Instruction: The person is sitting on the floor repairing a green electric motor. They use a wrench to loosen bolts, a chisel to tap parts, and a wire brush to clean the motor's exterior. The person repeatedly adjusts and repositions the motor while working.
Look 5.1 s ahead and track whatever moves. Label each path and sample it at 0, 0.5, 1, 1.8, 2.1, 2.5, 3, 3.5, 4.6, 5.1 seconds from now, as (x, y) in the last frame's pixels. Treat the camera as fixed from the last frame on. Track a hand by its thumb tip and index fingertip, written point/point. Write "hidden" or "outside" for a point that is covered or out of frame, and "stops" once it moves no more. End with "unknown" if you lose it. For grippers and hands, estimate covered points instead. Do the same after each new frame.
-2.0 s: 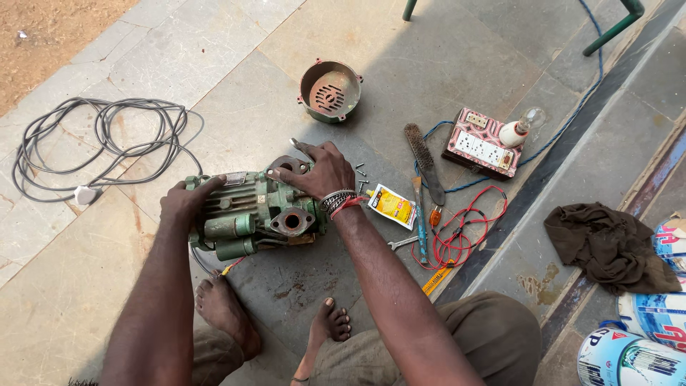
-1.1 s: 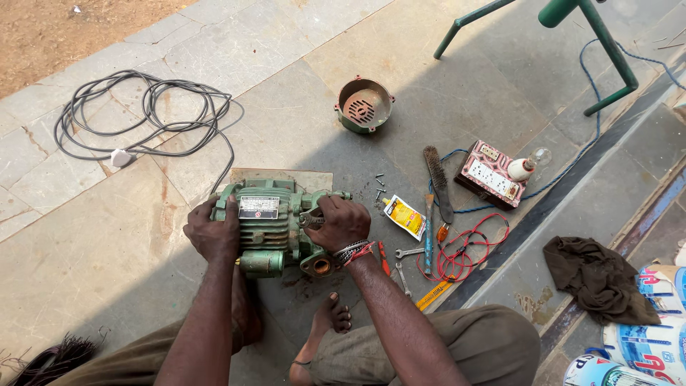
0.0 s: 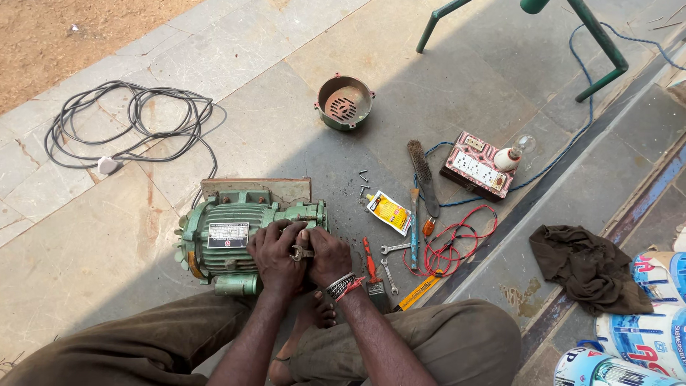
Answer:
green electric pump motor on wooden base: (249, 241) (254, 241) (254, 240) (256, 241) (254, 241) (257, 240) (254, 234) (252, 216) (254, 247) (256, 247)
large steel open-ended wrench: (303, 253) (385, 229) (356, 209) (327, 225) (328, 190) (330, 172) hidden hidden hidden hidden
left hand: (300, 230)/(297, 222) (314, 233)/(307, 237) (333, 249)/(314, 250) (333, 253)/(319, 249) (332, 254)/(317, 246) (333, 231)/(320, 185) (333, 227)/(337, 190) (318, 183)/(314, 179) (312, 192)/(309, 192) (316, 192)/(315, 192)
right hand: (296, 246)/(303, 231) (384, 242)/(388, 227) (354, 213)/(355, 207) (333, 207)/(337, 203) (321, 174)/(326, 171) (322, 156)/(323, 166) (319, 155)/(322, 164) (319, 158)/(322, 167) (322, 153)/(325, 172) (322, 147)/(325, 166)

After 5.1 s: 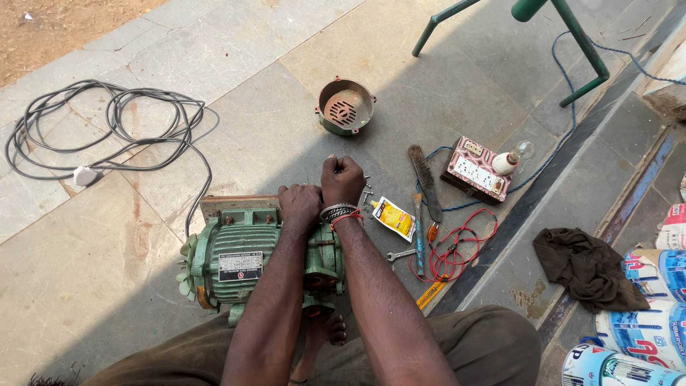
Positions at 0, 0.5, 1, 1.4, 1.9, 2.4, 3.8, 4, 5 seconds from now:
green electric pump motor on wooden base: (260, 261) (263, 260) (264, 258) (266, 256) (263, 255) (269, 256) (274, 226) (272, 223) (284, 186)
large steel open-ended wrench: hidden hidden hidden (361, 204) (365, 281) (362, 268) stops
left hand: (321, 200)/(319, 200) (326, 208)/(323, 202) (324, 203)/(322, 204) (338, 217)/(339, 215) (330, 218)/(338, 206) (247, 255)/(237, 255) (216, 215)/(198, 237) (215, 213)/(200, 233) (244, 167)/(226, 178)
right hand: (331, 156)/(333, 175) (332, 146)/(333, 164) (332, 136)/(333, 153) (348, 191)/(349, 202) (350, 237)/(352, 235) (335, 271)/(322, 260) (352, 213)/(359, 195) (296, 241)/(310, 216) (311, 164)/(325, 159)

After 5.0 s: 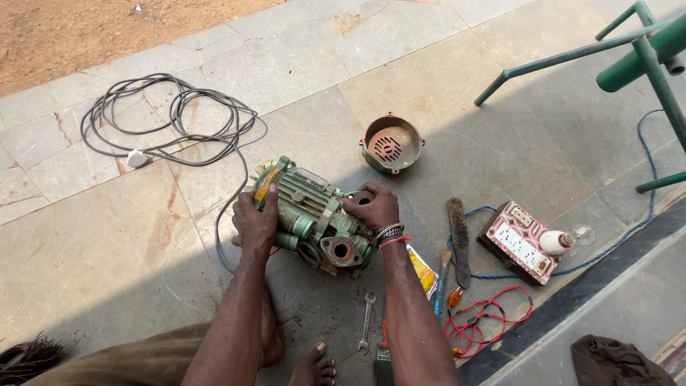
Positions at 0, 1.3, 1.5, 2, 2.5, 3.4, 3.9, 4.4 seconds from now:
green electric pump motor on wooden base: (309, 214) (306, 225) (305, 226) (302, 227) (310, 206) (315, 186) (315, 183) (315, 190)
large steel open-ended wrench: (367, 322) (370, 301) (378, 300) (379, 298) (372, 270) (380, 241) stops
left hand: (275, 188)/(256, 193) (363, 241)/(362, 211) (362, 241)/(361, 211) (362, 273)/(365, 223) (349, 240)/(372, 198) (362, 199)/(380, 171) (372, 191)/(383, 166) (353, 227)/(381, 180)
right hand: (341, 200)/(356, 197) (358, 310)/(377, 295) (370, 295)/(379, 293) (363, 287)/(360, 296) (363, 266)/(361, 268) (366, 233)/(376, 216) (375, 226)/(362, 230) (370, 232)/(362, 245)

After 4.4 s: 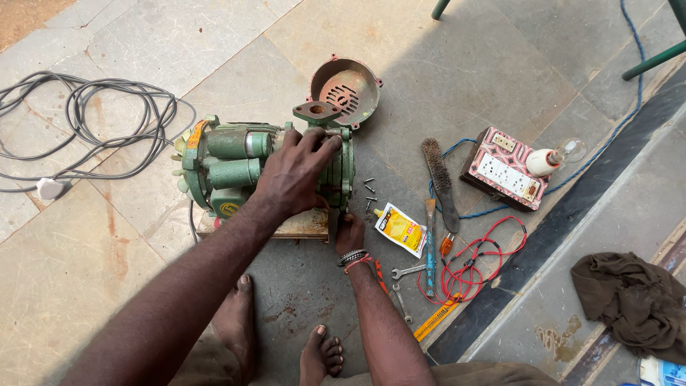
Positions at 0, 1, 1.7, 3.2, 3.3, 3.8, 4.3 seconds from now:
left hand: (320, 201)/(337, 141) (333, 209)/(334, 154) stops
right hand: (341, 200)/(337, 214) (344, 203)/(329, 201) (346, 204)/(340, 218) (350, 195)/(329, 186) (346, 196)/(329, 189) (345, 208)/(338, 213) (344, 207)/(341, 208)

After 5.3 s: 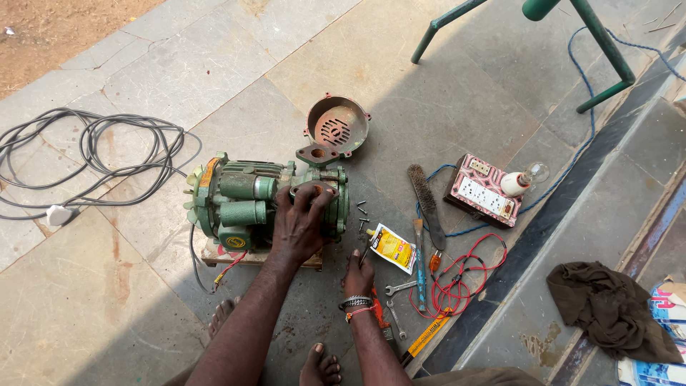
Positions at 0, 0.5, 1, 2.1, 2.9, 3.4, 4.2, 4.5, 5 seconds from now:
green electric pump motor on wooden base: (270, 204) (269, 229) stops
large steel open-ended wrench: (363, 255) (354, 236) (356, 220) (353, 261) (343, 277) (351, 263) (348, 265) (347, 262) (348, 257)
left hand: (325, 234)/(330, 194) (322, 256)/(334, 250) (332, 244)/(345, 237) (330, 249)/(338, 225) (330, 248)/(339, 225) (330, 248)/(339, 224) (332, 235)/(348, 215) (338, 242)/(346, 226) (335, 241)/(339, 225)
right hand: (356, 238)/(347, 250) (356, 240)/(340, 235) (358, 218)/(347, 216) (348, 260)/(349, 238) (335, 260)/(348, 239) (349, 265)/(353, 238) (343, 249)/(343, 270) (345, 256)/(345, 282) (346, 256)/(346, 282)

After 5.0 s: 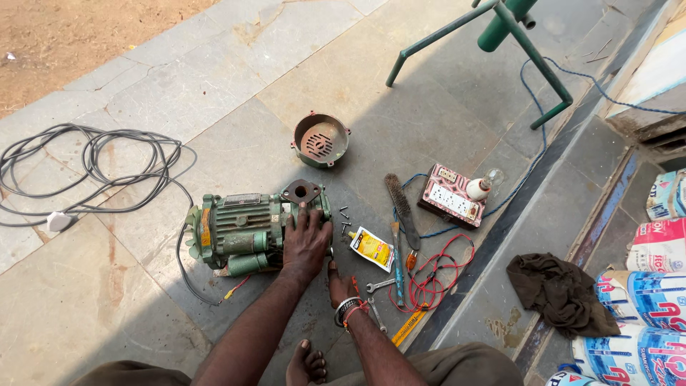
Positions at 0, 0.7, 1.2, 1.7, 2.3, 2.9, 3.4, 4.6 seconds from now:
green electric pump motor on wooden base: (259, 231) (256, 225) (264, 227) (265, 235) (267, 235) (252, 241) (253, 240) (241, 246)
large steel open-ended wrench: (331, 257) (327, 289) (326, 296) stops
blue steel chisel: (399, 265) (399, 265) (399, 265) (399, 265) (399, 265) (399, 265) (396, 260) (416, 209)
left hand: (319, 241)/(323, 226) (328, 250)/(330, 211) (220, 227)/(195, 212) (220, 236)/(199, 221) (191, 204)/(202, 223) (272, 286)/(286, 302) (218, 231)/(222, 242) (171, 222)/(180, 225)
right hand: (330, 256)/(330, 283) (325, 284)/(330, 284) (327, 187)/(319, 175) (333, 202)/(322, 194) (364, 309)/(361, 282) (397, 268)/(407, 257) (393, 275)/(406, 262) (392, 203)/(395, 204)

